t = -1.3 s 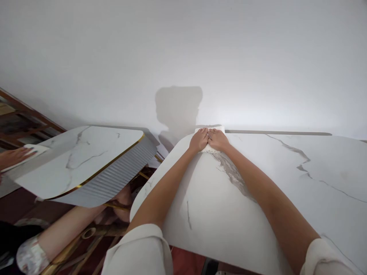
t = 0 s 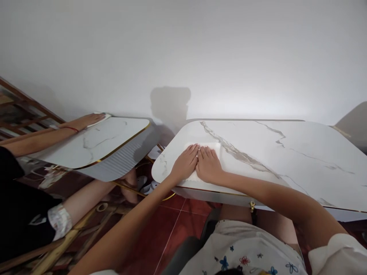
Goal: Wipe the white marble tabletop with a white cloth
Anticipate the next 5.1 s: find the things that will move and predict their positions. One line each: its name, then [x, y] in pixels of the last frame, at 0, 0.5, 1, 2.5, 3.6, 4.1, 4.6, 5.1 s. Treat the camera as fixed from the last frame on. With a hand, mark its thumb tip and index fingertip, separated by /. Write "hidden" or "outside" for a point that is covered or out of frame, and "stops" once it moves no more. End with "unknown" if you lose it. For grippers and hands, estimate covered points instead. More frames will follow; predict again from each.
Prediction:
white cloth: [202, 161] [219, 163] [218, 137] [219, 152] [232, 134] [233, 124] [245, 130] [243, 153]
left hand: [196, 157]/[201, 148] [217, 159]/[218, 148] [215, 132]/[217, 127] [217, 148]/[219, 140] [230, 130]/[232, 127] [231, 120]/[235, 118] [242, 126]/[244, 121] [242, 149]/[244, 140]
right hand: [197, 163]/[199, 149] [220, 164]/[217, 151] [218, 135]/[217, 128] [219, 152]/[221, 141] [233, 132]/[234, 126] [234, 120]/[235, 116] [246, 127]/[247, 121] [245, 151]/[247, 140]

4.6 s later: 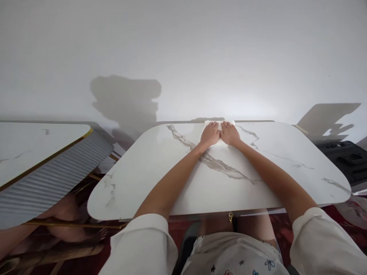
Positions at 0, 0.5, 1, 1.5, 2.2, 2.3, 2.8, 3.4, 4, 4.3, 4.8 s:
white cloth: [220, 133] [219, 160] [230, 190] [231, 153] [223, 129] [225, 128] [237, 132] [242, 165] [265, 167] [251, 142] [240, 126]
left hand: [217, 129]/[219, 124] [217, 156]/[219, 146] [228, 182]/[228, 166] [227, 147]/[233, 142] [221, 124]/[223, 121] [223, 123]/[226, 120] [235, 129]/[237, 124] [243, 162]/[244, 150] [263, 162]/[262, 149] [248, 137]/[250, 131] [238, 122]/[242, 122]
right hand: [221, 130]/[222, 123] [221, 158]/[222, 145] [233, 185]/[231, 166] [233, 150]/[232, 139] [224, 126]/[224, 120] [227, 125]/[226, 119] [238, 130]/[239, 123] [247, 164]/[245, 150] [268, 165]/[263, 152] [253, 140]/[251, 131] [242, 124]/[240, 119]

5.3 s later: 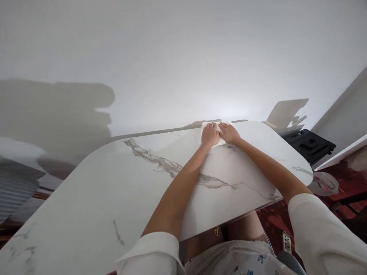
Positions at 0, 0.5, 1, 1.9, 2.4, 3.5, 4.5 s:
white cloth: [218, 134] [227, 162] [247, 183] [225, 139] [223, 129] [256, 181] [241, 134]
left hand: [216, 130]/[217, 124] [225, 157]/[225, 146] [244, 177]/[243, 160] [224, 133]/[224, 128] [225, 123]/[224, 120] [255, 182]/[252, 163] [242, 132]/[240, 125]
right hand: [219, 132]/[218, 124] [230, 159]/[228, 146] [250, 181]/[243, 164] [226, 136]/[222, 129] [227, 126]/[224, 120] [259, 182]/[253, 163] [243, 132]/[239, 125]

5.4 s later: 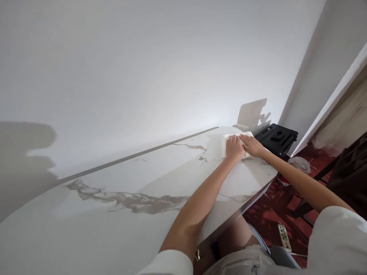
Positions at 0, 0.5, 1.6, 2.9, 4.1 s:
white cloth: [238, 146] [261, 159] [212, 135] [24, 219] outside
left hand: [241, 144]/[237, 136] [264, 157]/[260, 147] [211, 132]/[211, 128] [4, 227]/[25, 205] outside/[27, 249]
right hand: [242, 144]/[238, 137] [265, 157]/[259, 147] [214, 133]/[211, 129] [2, 228]/[16, 208] outside/[4, 262]

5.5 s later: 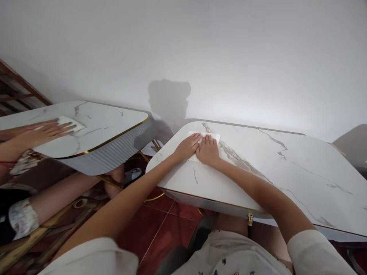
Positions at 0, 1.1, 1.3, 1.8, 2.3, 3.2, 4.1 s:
white cloth: [202, 147] [212, 134] [214, 130] [225, 131] [211, 157] [222, 149] [230, 130]
left hand: [197, 144]/[203, 137] [209, 130]/[214, 127] [212, 126]/[216, 123] [223, 128]/[226, 124] [208, 153]/[211, 144] [221, 145]/[221, 138] [228, 127]/[230, 122]
right hand: [198, 146]/[203, 136] [211, 131]/[212, 126] [214, 126]/[214, 122] [225, 128]/[225, 123] [211, 154]/[212, 145] [225, 146]/[221, 139] [232, 128]/[230, 123]

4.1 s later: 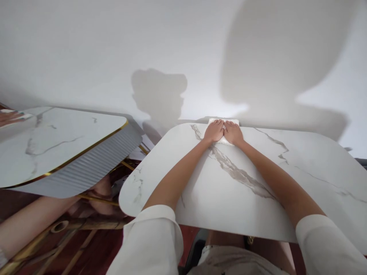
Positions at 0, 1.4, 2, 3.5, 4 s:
white cloth: [224, 131] [234, 159] [223, 131] [237, 193] [237, 144]
left hand: [222, 128]/[224, 121] [234, 157]/[234, 146] [222, 128]/[224, 122] [235, 190]/[236, 171] [236, 141]/[238, 133]
right hand: [226, 128]/[224, 122] [239, 158]/[233, 147] [226, 128]/[223, 123] [243, 193]/[236, 174] [240, 143]/[236, 135]

